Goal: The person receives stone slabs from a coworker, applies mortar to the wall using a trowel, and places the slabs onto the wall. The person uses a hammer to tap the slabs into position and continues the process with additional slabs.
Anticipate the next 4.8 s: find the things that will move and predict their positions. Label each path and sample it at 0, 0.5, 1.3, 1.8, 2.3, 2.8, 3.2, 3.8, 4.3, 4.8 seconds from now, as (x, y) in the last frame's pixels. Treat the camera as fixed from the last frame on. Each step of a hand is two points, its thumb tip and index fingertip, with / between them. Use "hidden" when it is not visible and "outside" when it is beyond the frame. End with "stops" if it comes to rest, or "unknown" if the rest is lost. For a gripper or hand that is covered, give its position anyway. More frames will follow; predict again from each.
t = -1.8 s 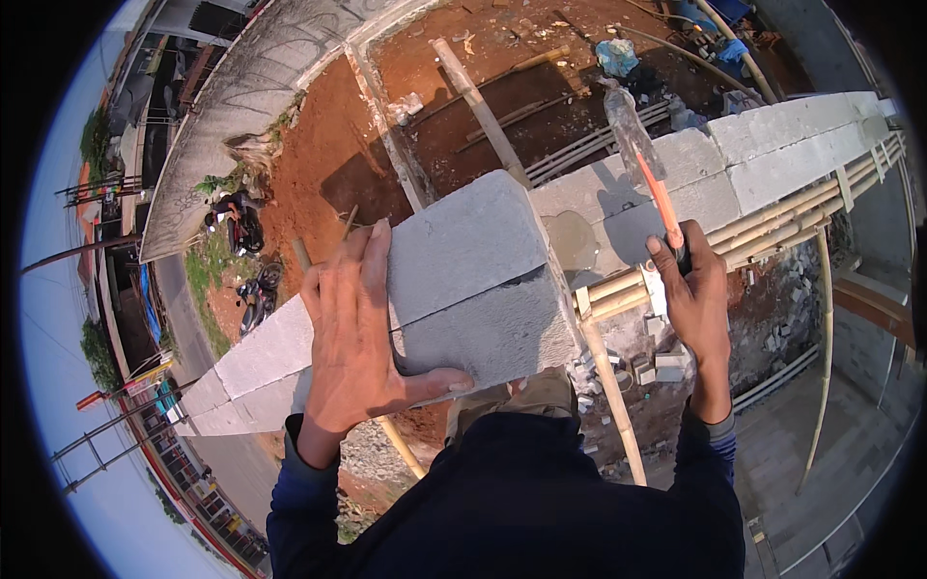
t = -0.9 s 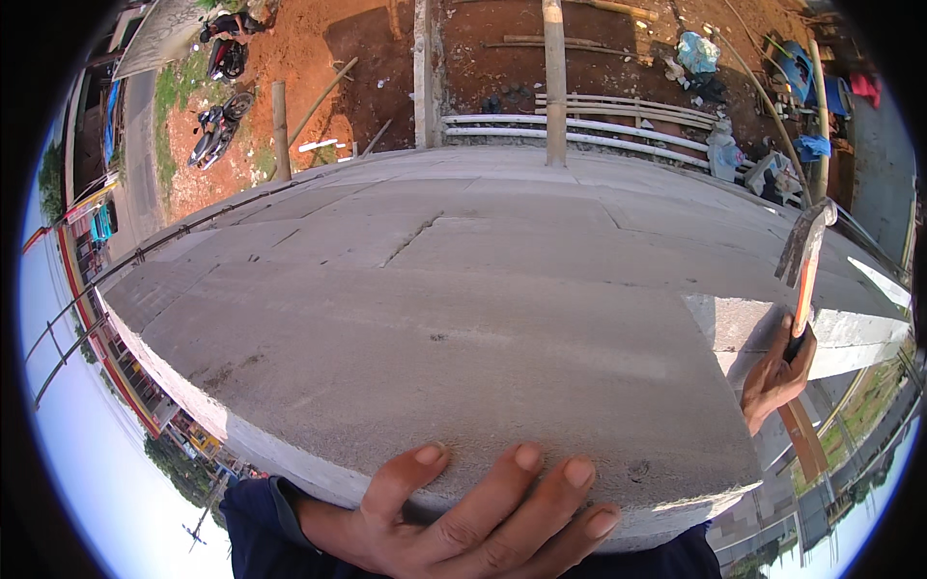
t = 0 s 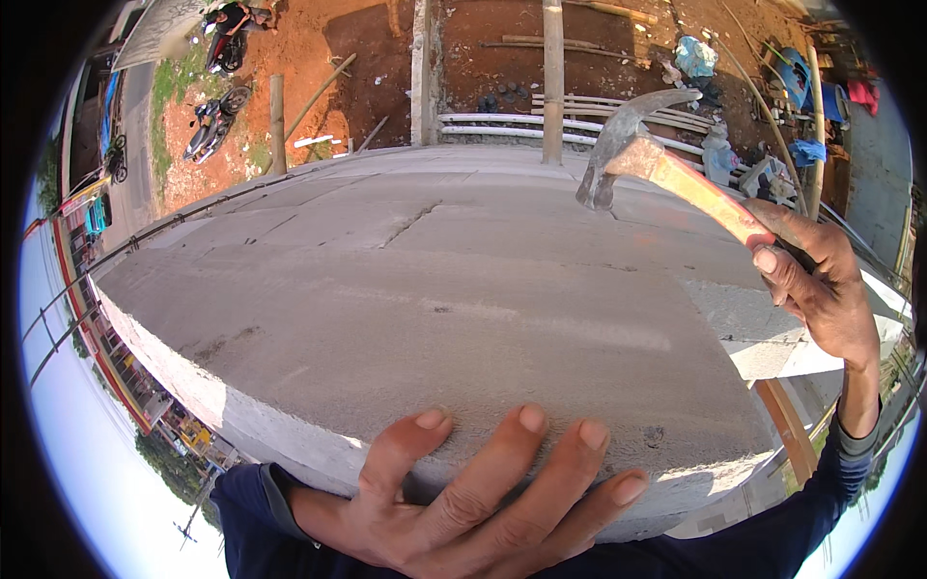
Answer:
claw hammer with orange and black handle: (702, 195) (479, 98) (486, 216) (363, 174) (318, 202) (412, 141) (601, 136) (691, 267) (828, 483) (718, 565)
left hand: (558, 539)/(590, 479) (611, 478)/(656, 460) (622, 481)/(661, 449) (614, 478)/(649, 448) (614, 478)/(653, 447) (611, 481)/(646, 446) (609, 519)/(639, 466) (575, 529)/(583, 438) (540, 434)/(600, 367) (469, 394)/(405, 230)
right hand: (756, 253)/(739, 207) (529, 141)/(521, 129) (546, 231)/(525, 189) (386, 184)/(397, 166) (306, 219)/(330, 196) (449, 160)/(445, 138) (654, 210)/(624, 180) (730, 317)/(710, 283) (811, 494)/(846, 442) outside/(688, 543)

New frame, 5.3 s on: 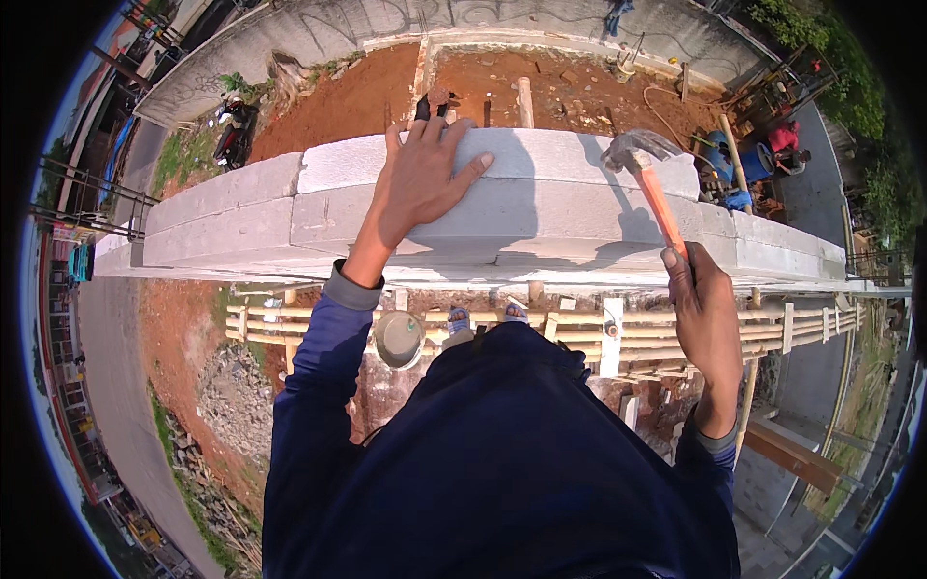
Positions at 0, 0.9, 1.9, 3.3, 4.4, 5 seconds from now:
claw hammer with orange and black handle: (666, 224) (369, 177) (285, 209) (286, 198) (599, 234) (625, 207)
left hand: (486, 160)/(467, 126) (526, 151)/(506, 130) (520, 147)/(505, 124) (539, 150)/(518, 125) (458, 140)/(453, 123) (458, 146)/(440, 116)
right hand: (675, 253)/(678, 268) (381, 205)/(390, 207) (297, 238)/(307, 217) (298, 237)/(312, 216) (595, 276)/(601, 277) (622, 266)/(618, 263)

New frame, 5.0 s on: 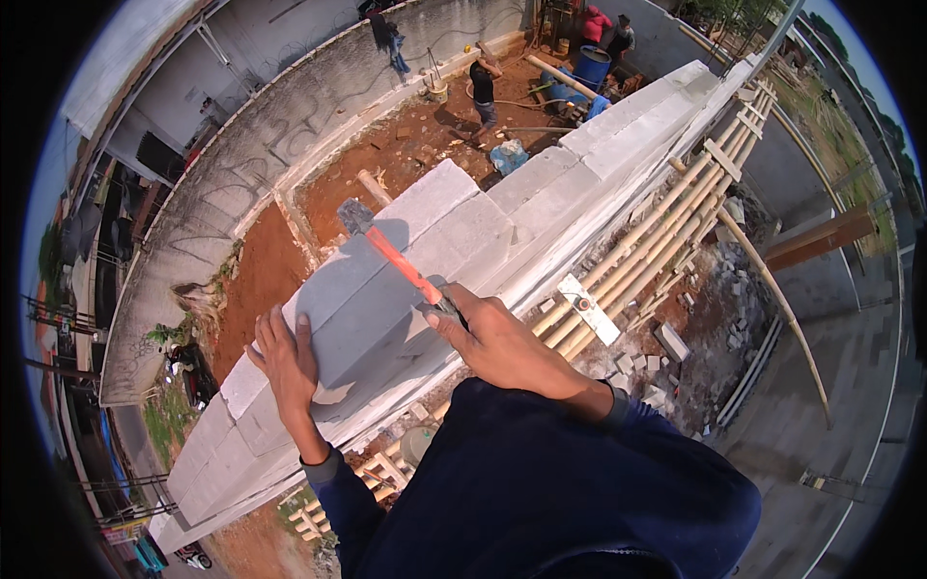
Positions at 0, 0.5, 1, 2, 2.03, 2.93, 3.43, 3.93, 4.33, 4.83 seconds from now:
claw hammer with orange and black handle: (408, 272) (448, 274) (455, 240) (351, 301) stops
left hand: (298, 321)/(274, 308) (369, 328)/(319, 310) (374, 405)/(370, 393) (339, 515)/(344, 521) (364, 514)/(368, 520) (476, 466)/(474, 464) (479, 478)/(482, 478) (436, 473)/(437, 469) (467, 471)/(470, 468) (486, 451)/(489, 451)
right hand: (434, 322)/(446, 312) (478, 303)/(470, 300) (479, 277)/(467, 266) (463, 380)/(468, 368) (472, 373)/(473, 364) (557, 321)/(558, 324) (533, 347)/(538, 347) (585, 383)/(581, 379) (541, 350)/(540, 349) (541, 337)/(547, 332)

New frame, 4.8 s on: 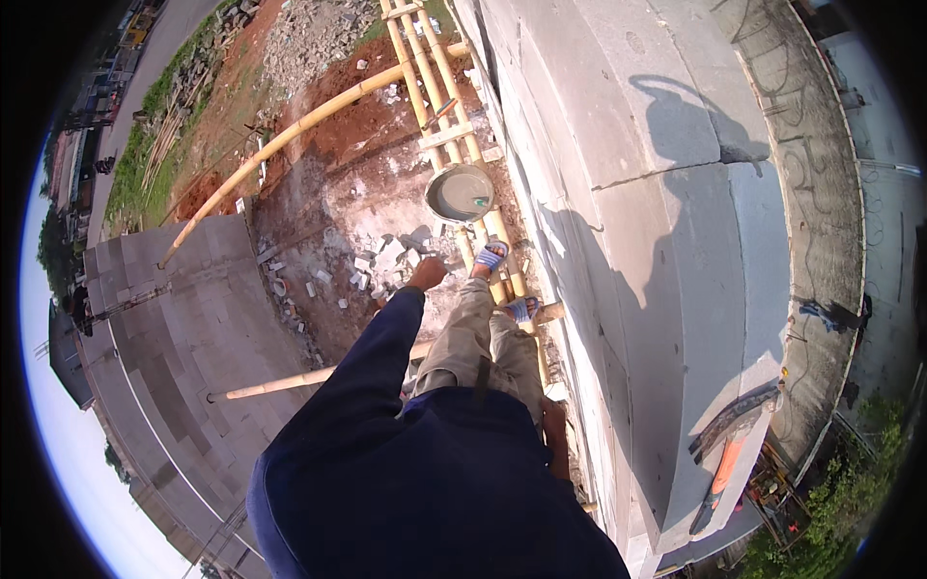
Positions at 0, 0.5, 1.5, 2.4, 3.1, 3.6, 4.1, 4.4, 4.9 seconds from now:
round mortar bucket: (461, 194) (459, 193) (455, 229) (452, 238) (476, 257) (498, 299) (500, 306) (502, 305) (510, 338)
trowel with green handle: (477, 201) (477, 201) (478, 233) (465, 231) (489, 253) (513, 292) (513, 302) (514, 301) (528, 335)
left hand: (443, 273)/(441, 273) (442, 206)/(423, 204) (458, 231)/(444, 229) (411, 237)/(405, 230) (440, 243)/(434, 233) (467, 265)/(459, 269) (462, 262)/(461, 273) (465, 265)/(463, 277) (492, 300)/(488, 307)
right hand: (543, 400)/(543, 401) (548, 381)/(565, 388) (539, 349)/(543, 364) (498, 424)/(502, 426) (493, 429)/(496, 426) (525, 489)/(520, 490) (574, 542)/(575, 539) (635, 561)/(641, 564) (651, 564)/(658, 569)

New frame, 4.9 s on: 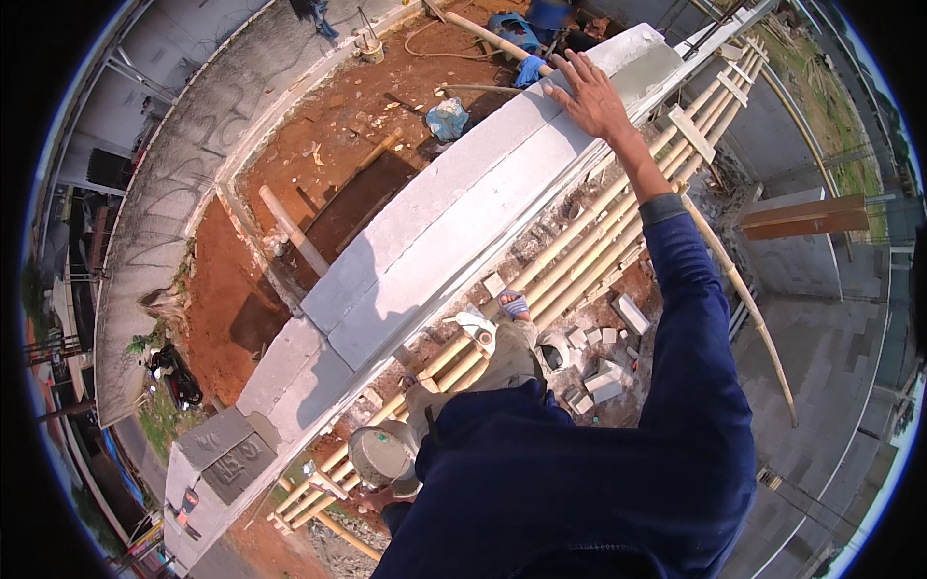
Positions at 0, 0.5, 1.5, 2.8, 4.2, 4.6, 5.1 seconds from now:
round mortar bucket: (382, 455) (442, 412) (497, 389) (467, 367) (455, 375) stops
trowel with green handle: (378, 436) (439, 391) (501, 369) (464, 348) (465, 349) (461, 382) (284, 405)
left hand: (355, 485)/(361, 485) (415, 465)/(419, 468) (488, 415)/(498, 410) (462, 366)/(470, 359) (569, 310)/(581, 324) (589, 344)/(591, 341) (548, 383)/(550, 375)
right hand: (546, 92)/(556, 58) (537, 104)/(546, 68) (547, 92)/(554, 59) (532, 273)/(529, 269) (475, 346)/(468, 333) (484, 367)/(474, 356) (313, 391)/(325, 377)

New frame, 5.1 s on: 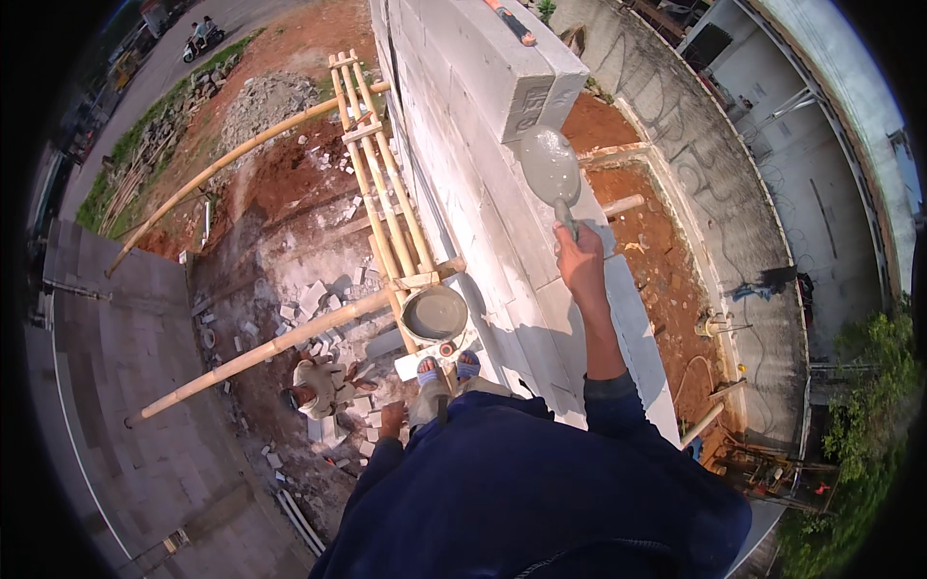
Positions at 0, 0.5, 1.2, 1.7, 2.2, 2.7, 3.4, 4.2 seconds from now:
trowel with green handle: (556, 191) (582, 228) (612, 318) (632, 377) (641, 400) (635, 380) (460, 309) (445, 331)
left hand: (401, 399)/(405, 402) (378, 394)/(380, 394) (387, 389)/(388, 393) (375, 402)/(373, 399) (380, 386)/(378, 389) (383, 396)/(386, 394) (441, 437)/(421, 439) (444, 447)/(425, 452)
right hand: (558, 227)/(559, 240) (577, 255)/(583, 265) (598, 360)/(608, 357) (608, 421)/(626, 411) (619, 443)/(635, 435) (614, 424)/(629, 416) (466, 338)/(478, 333) (446, 350)/(455, 351)

